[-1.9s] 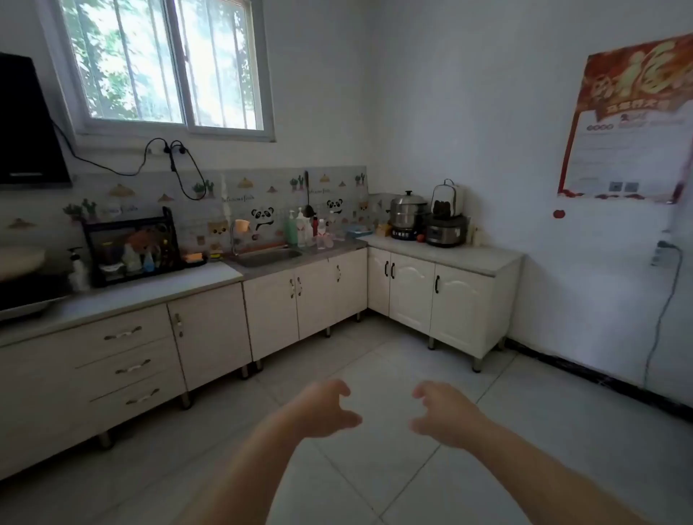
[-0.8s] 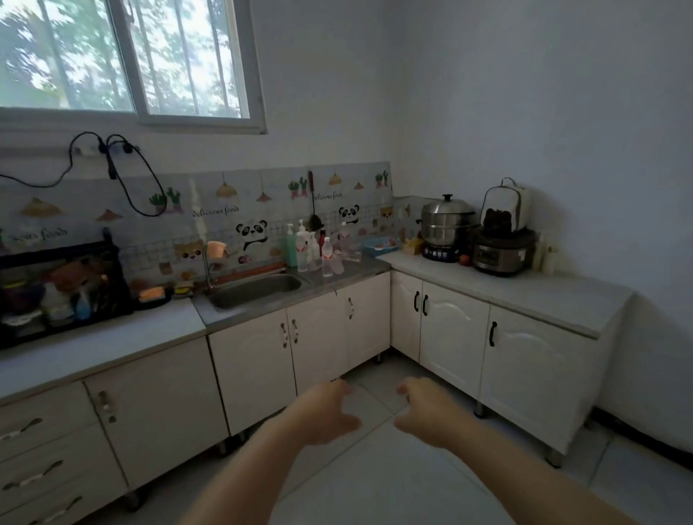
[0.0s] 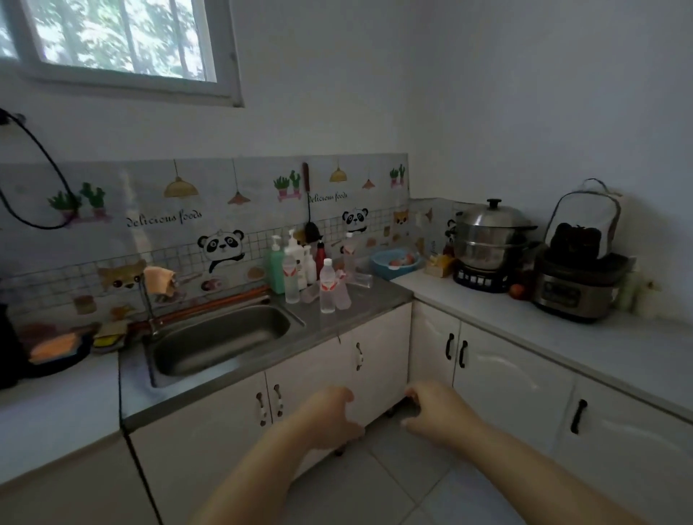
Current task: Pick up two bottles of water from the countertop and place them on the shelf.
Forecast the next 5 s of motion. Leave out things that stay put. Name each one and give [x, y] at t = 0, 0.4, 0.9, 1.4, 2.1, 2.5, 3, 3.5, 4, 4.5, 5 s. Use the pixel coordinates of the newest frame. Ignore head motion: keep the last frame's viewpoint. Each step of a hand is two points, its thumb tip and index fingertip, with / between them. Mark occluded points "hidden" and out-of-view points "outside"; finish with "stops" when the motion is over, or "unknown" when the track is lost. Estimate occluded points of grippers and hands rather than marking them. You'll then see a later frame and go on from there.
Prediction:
clear water bottle with red label: [312, 292] [312, 292] [312, 292] [312, 292] [312, 292] [321, 290] [322, 292] [322, 263] [313, 225] [268, 219] [171, 252]
clear water bottle with red label: [341, 292] [341, 292] [341, 292] [341, 292] [341, 292] [339, 291] [339, 290] [340, 263] [330, 222] [296, 207] [220, 227]
left hand: [363, 425]/[353, 389] [361, 320]/[352, 307] [341, 281]/[337, 276] [317, 258]/[315, 259] [320, 272]/[316, 271] [329, 283]/[318, 279] [324, 288]/[316, 280] [326, 260]/[322, 253] [322, 224]/[312, 215] [287, 212]/[269, 203] [203, 240]/[175, 231]
right hand: [401, 419]/[404, 395] [386, 315]/[385, 307] [366, 280]/[366, 274] [348, 262]/[349, 258] [334, 274]/[335, 276] [327, 286]/[341, 281] [329, 286]/[344, 278] [332, 264]/[340, 251] [322, 225]/[328, 207] [283, 214]/[285, 193] [206, 239]/[200, 207]

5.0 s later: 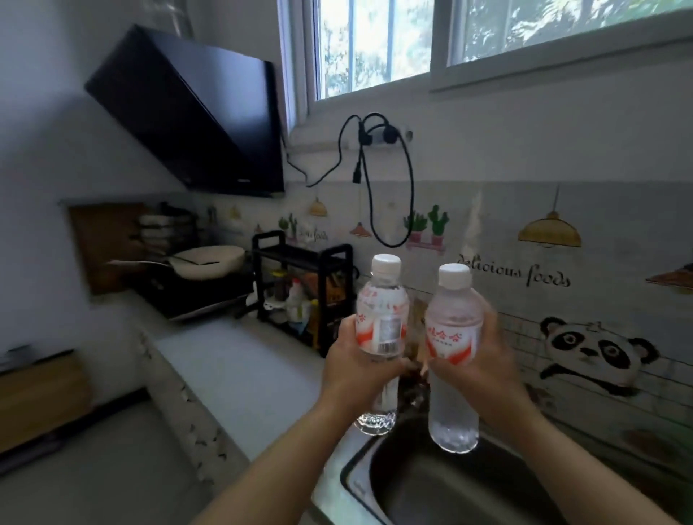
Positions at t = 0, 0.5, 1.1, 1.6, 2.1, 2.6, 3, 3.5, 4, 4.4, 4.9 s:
clear water bottle with red label: [380, 344] [243, 306] [237, 255] [237, 231] [254, 217] [273, 223] [280, 224] [275, 223] stops
clear water bottle with red label: [454, 358] [301, 310] [270, 251] [258, 230] [267, 217] [284, 222] [287, 225] [295, 229] [291, 228] [289, 227] [285, 225]
left hand: [413, 359]/[376, 320] [256, 311]/[242, 287] [247, 256]/[238, 244] [244, 232]/[238, 222] [261, 218]/[254, 210] [280, 224]/[272, 218] [284, 226]/[277, 217] [277, 223]/[279, 212] [281, 221]/[278, 212] [280, 221]/[277, 212] [268, 228]/[268, 214]
right hand: [420, 362]/[460, 291] [281, 304]/[311, 262] [256, 247]/[277, 220] [249, 226]/[266, 204] [259, 215]/[274, 194] [276, 221]/[291, 201] [278, 224]/[295, 207] [280, 240]/[297, 232] [279, 240]/[291, 232] [279, 240]/[288, 231] [274, 239]/[290, 226]

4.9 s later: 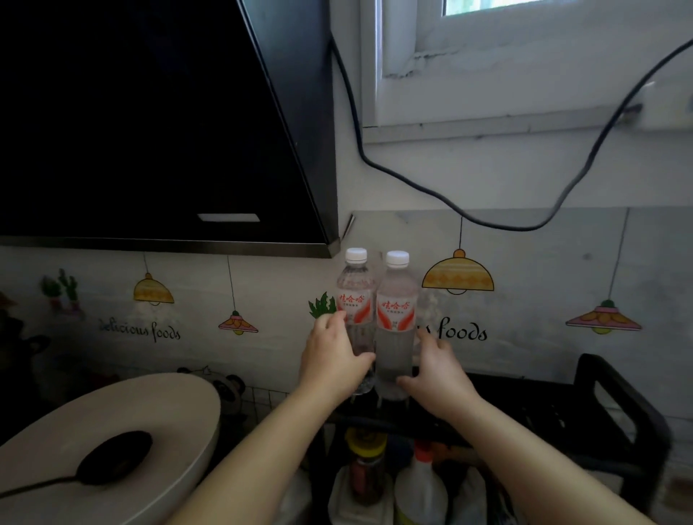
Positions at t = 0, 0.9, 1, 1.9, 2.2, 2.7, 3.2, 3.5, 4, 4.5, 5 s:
left hand: [375, 348]/[344, 304] outside outside unknown
right hand: [394, 376]/[413, 325] outside unknown

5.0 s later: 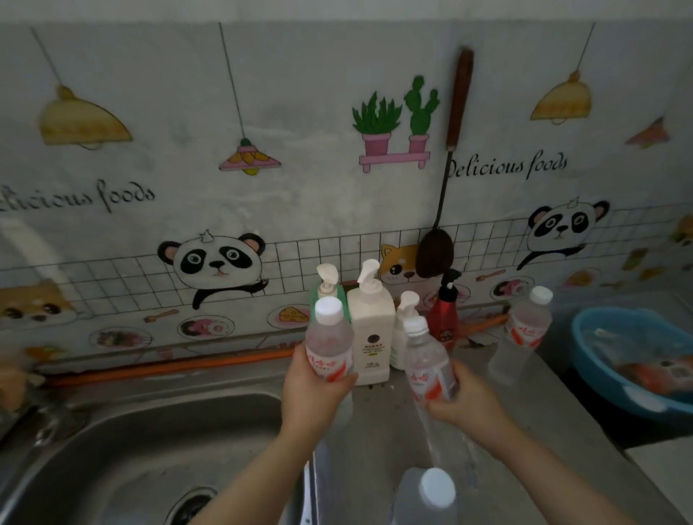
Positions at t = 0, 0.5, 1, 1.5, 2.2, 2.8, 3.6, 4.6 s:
clear water bottle with red label: [330, 363] [220, 363] outside hidden hidden outside outside outside
clear water bottle with red label: [437, 395] [372, 320] outside hidden hidden outside outside outside
left hand: [359, 374]/[328, 340] [262, 368]/[215, 338] outside unknown
right hand: [420, 405]/[428, 374] [348, 331]/[348, 285] outside unknown

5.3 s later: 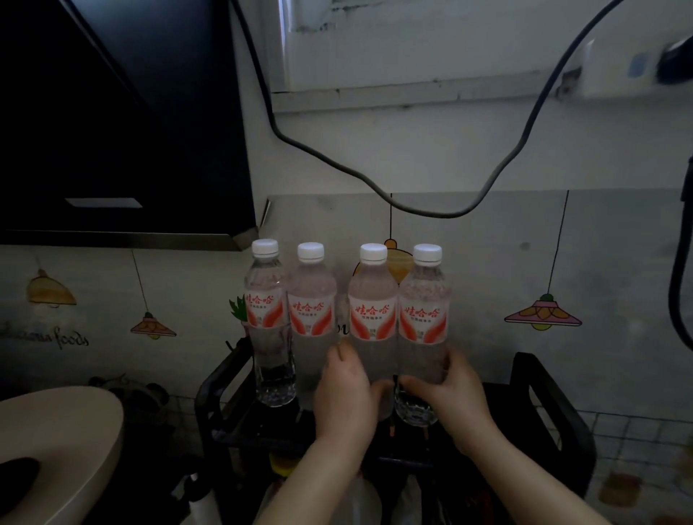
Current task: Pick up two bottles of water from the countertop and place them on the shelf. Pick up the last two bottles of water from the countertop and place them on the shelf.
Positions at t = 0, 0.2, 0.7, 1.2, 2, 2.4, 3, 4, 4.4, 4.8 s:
clear water bottle with red label: [374, 330] [368, 329] [359, 328] stops
clear water bottle with red label: [422, 334] [416, 334] [408, 334] stops
left hand: [389, 369]/[354, 340] [381, 367]/[351, 335] [374, 367]/[340, 345] [371, 368]/[340, 340] [423, 481]/[406, 419] outside unknown
right hand: [398, 378]/[420, 348] [395, 380]/[415, 349] [386, 376]/[410, 348] [385, 380]/[407, 350] [459, 474]/[459, 402] outside unknown

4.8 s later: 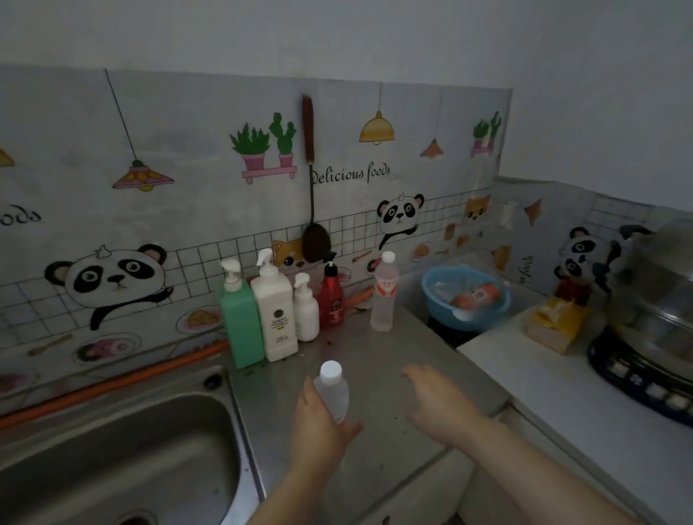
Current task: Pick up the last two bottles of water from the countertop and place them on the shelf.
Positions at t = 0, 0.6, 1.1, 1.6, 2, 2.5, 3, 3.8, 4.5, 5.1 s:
clear water bottle with red label: [330, 406] [335, 370] [350, 309] [345, 308] [321, 310] [132, 493] hidden hidden hidden hidden
clear water bottle with red label: [384, 292] [384, 292] [382, 295] [377, 302] [348, 308] [197, 404] outside hidden hidden outside
left hand: [366, 423]/[314, 375] [357, 359]/[324, 335] [369, 292]/[344, 278] [366, 283]/[334, 272] [345, 282]/[309, 276] [158, 427]/[92, 450] unknown
right hand: [403, 406]/[399, 376] [397, 343]/[391, 329] [387, 296]/[392, 274] [374, 284]/[382, 268] [347, 281]/[354, 276] [197, 404]/[177, 364] unknown

